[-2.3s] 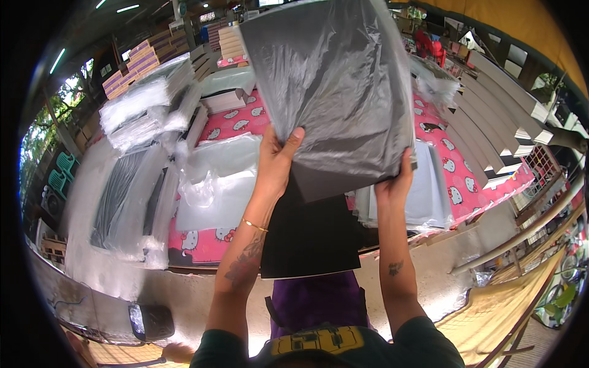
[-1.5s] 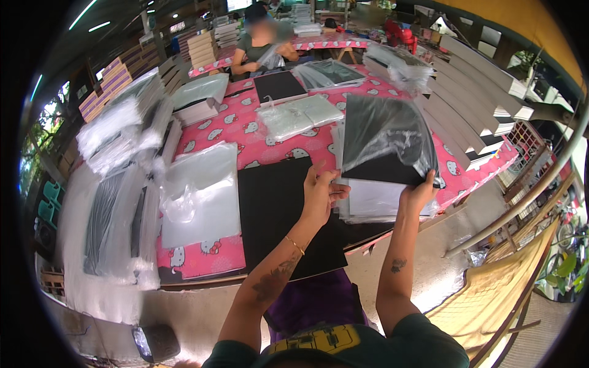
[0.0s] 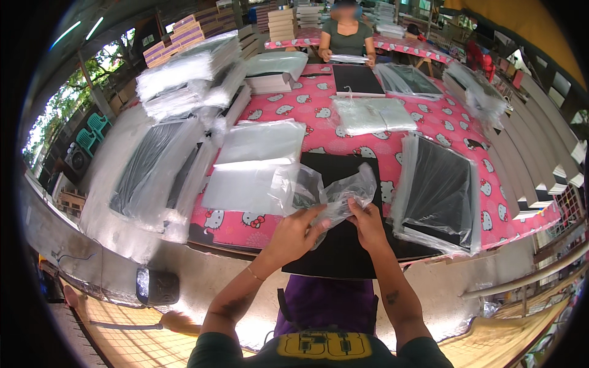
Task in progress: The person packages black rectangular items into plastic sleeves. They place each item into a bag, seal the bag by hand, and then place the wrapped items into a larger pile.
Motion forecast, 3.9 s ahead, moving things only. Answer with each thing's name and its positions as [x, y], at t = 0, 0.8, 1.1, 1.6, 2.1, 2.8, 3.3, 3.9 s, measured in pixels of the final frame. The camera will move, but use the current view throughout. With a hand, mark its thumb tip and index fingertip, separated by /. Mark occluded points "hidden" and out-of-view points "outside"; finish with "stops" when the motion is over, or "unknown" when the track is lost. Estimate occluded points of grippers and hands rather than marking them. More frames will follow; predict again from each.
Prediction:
clear plastic sleeve: [331, 195] [336, 222] [337, 229] [369, 178] [358, 269] [327, 264] [354, 295] [332, 289]
left hand: [327, 225]/[323, 212] [290, 210]/[287, 208] [309, 218]/[303, 170] [304, 195]/[302, 159] [288, 273]/[298, 254] [268, 238]/[283, 228] [290, 300]/[296, 294] [276, 279]/[278, 262]
right hand: [352, 201]/[346, 198] [380, 225]/[375, 201] [355, 254]/[347, 244] [428, 209]/[425, 188] [414, 270]/[396, 263] [384, 287]/[373, 286] [421, 285]/[403, 278] [384, 289]/[390, 267]

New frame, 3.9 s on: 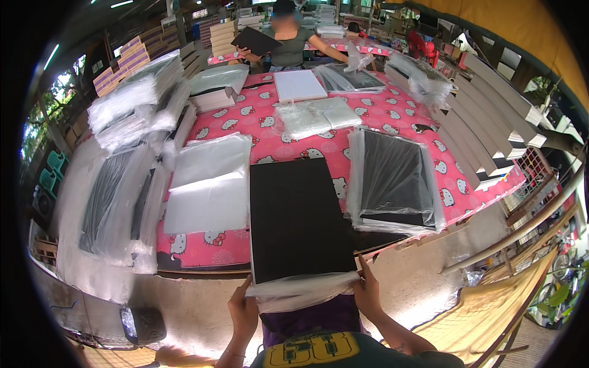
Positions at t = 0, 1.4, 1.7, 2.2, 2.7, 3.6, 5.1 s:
black and white board: [299, 219] [294, 144] [373, 130] [398, 181] [391, 181] stops
clear plastic sleeve: [304, 292] [295, 160] [375, 145] [399, 184] [391, 182] stops
clear plastic sleeve: hidden [204, 187] [204, 187] [204, 187] [202, 190] [254, 206] [316, 248]
left hand: [249, 293]/[247, 275] [252, 167]/[252, 162] [340, 153]/[340, 153] [209, 212]/[204, 208] [199, 194]/[198, 196] [267, 214]/[262, 214] [278, 268]/[273, 258]
right hand: [357, 282]/[358, 260] [350, 183]/[345, 188] [433, 178]/[434, 178] [447, 208]/[451, 211] [354, 204]/[354, 197] [300, 225]/[299, 218] [399, 197]/[380, 211]

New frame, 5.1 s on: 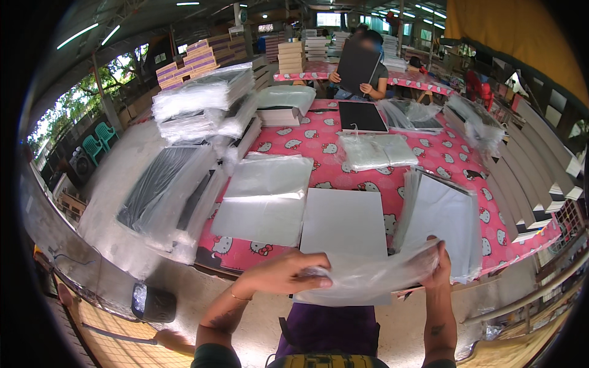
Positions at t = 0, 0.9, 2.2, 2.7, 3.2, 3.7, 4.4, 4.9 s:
black and white board: [343, 230] [343, 230] [345, 255] [348, 234] [343, 171] [403, 152] [443, 226] [444, 223]
clear plastic sleeve: [368, 274] [355, 292] [341, 318] [347, 248] [342, 178] [401, 160] [442, 228] [444, 225]
clear plastic sleeve: [264, 198] [264, 198] [264, 198] [264, 198] [264, 198] [264, 198] [268, 198] [304, 214]
left hand: [324, 287]/[321, 277] [307, 280]/[307, 281] [287, 308]/[289, 296] [229, 219]/[252, 207] [285, 224]/[288, 221] [373, 177]/[369, 175] [267, 231]/[265, 231] [322, 223]/[324, 222]
right hand: [444, 241]/[425, 251] [420, 269]/[397, 271] [396, 316]/[397, 300] [450, 235]/[437, 208] [390, 223]/[385, 223] [449, 217]/[449, 208] [458, 271]/[476, 278] [360, 266]/[345, 258]

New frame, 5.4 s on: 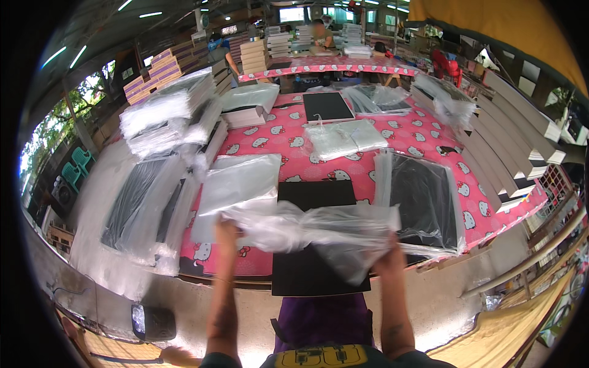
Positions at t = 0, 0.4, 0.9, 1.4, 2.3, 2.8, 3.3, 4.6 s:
black and white board: [318, 253] [318, 253] [318, 253] [318, 253] [318, 253] [318, 253] [318, 253] [309, 159]
clear plastic sleeve: [341, 235] [366, 215] [325, 226] [327, 232] [427, 300] [424, 339] [364, 302] [308, 176]
clear plastic sleeve: [258, 224] [232, 199] [237, 201] stops
left hand: [227, 220]/[231, 220] [234, 232]/[232, 224] [280, 227]/[275, 232] [289, 235]/[286, 235] [334, 228]/[344, 217] [353, 267]/[365, 251] [276, 244]/[293, 240] [227, 181]/[233, 168]
right hand: [391, 235]/[381, 228] [370, 233]/[367, 228] [335, 258]/[336, 254] [325, 261]/[327, 252] [442, 298]/[443, 297] [478, 315]/[464, 306] [411, 323]/[399, 306] [394, 172]/[385, 165]

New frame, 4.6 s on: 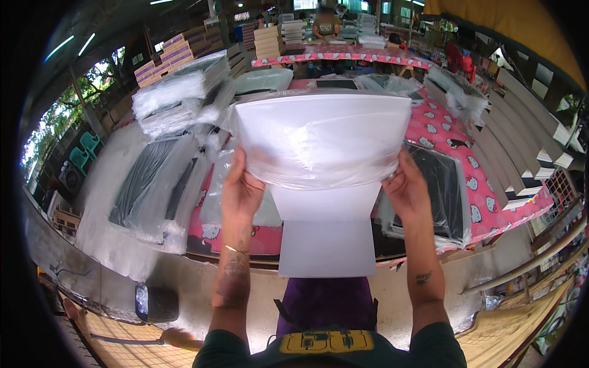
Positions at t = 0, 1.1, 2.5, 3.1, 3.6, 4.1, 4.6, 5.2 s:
black and white board: [322, 138] [419, 124] [432, 191] stops
clear plastic sleeve: [320, 155] [419, 139] [432, 193] stops
clear plastic sleeve: [225, 198] [225, 198] [312, 206] [334, 219] [327, 206] [353, 229] [384, 231] [356, 239]
left hand: [239, 159]/[245, 146] [376, 166]/[372, 163] [296, 204]/[294, 203] [307, 229]/[317, 204] [279, 203]/[292, 172] [272, 236]/[271, 232] [301, 266]/[304, 265] [291, 241]/[299, 247]
right hand: [404, 156]/[396, 149] [445, 196]/[439, 192] [365, 220]/[362, 218] [355, 225]/[350, 222] [371, 239]/[359, 212] [394, 247]/[393, 252] [412, 215]/[402, 226] [402, 246]/[391, 234]

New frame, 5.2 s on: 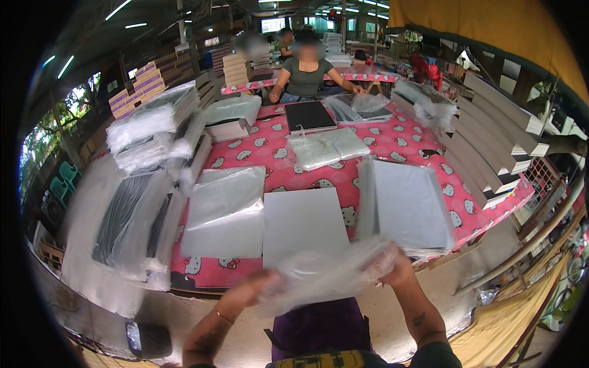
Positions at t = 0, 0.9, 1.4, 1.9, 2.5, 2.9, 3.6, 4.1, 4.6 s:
black and white board: [306, 230] [305, 250] [303, 268] [287, 167] [298, 145] [413, 190] [410, 202] [400, 204] [400, 204]
clear plastic sleeve: [327, 274] [308, 315] [310, 314] [282, 178] [288, 160] [409, 193] [409, 204] [399, 206] [399, 206]
left hand: [272, 272]/[281, 277] [261, 311]/[260, 296] [247, 313]/[243, 299] [226, 209]/[231, 201] [261, 193]/[259, 184] [380, 225]/[382, 232] [329, 248]/[330, 239] [239, 235]/[237, 233] [263, 216]/[261, 211]
right hand: [383, 264]/[370, 254] [362, 306]/[362, 288] [385, 297]/[381, 287] [359, 189]/[354, 189] [368, 212]/[365, 219] [454, 220]/[454, 218] [403, 224]/[412, 224] [302, 259]/[300, 255] [280, 224]/[276, 225]

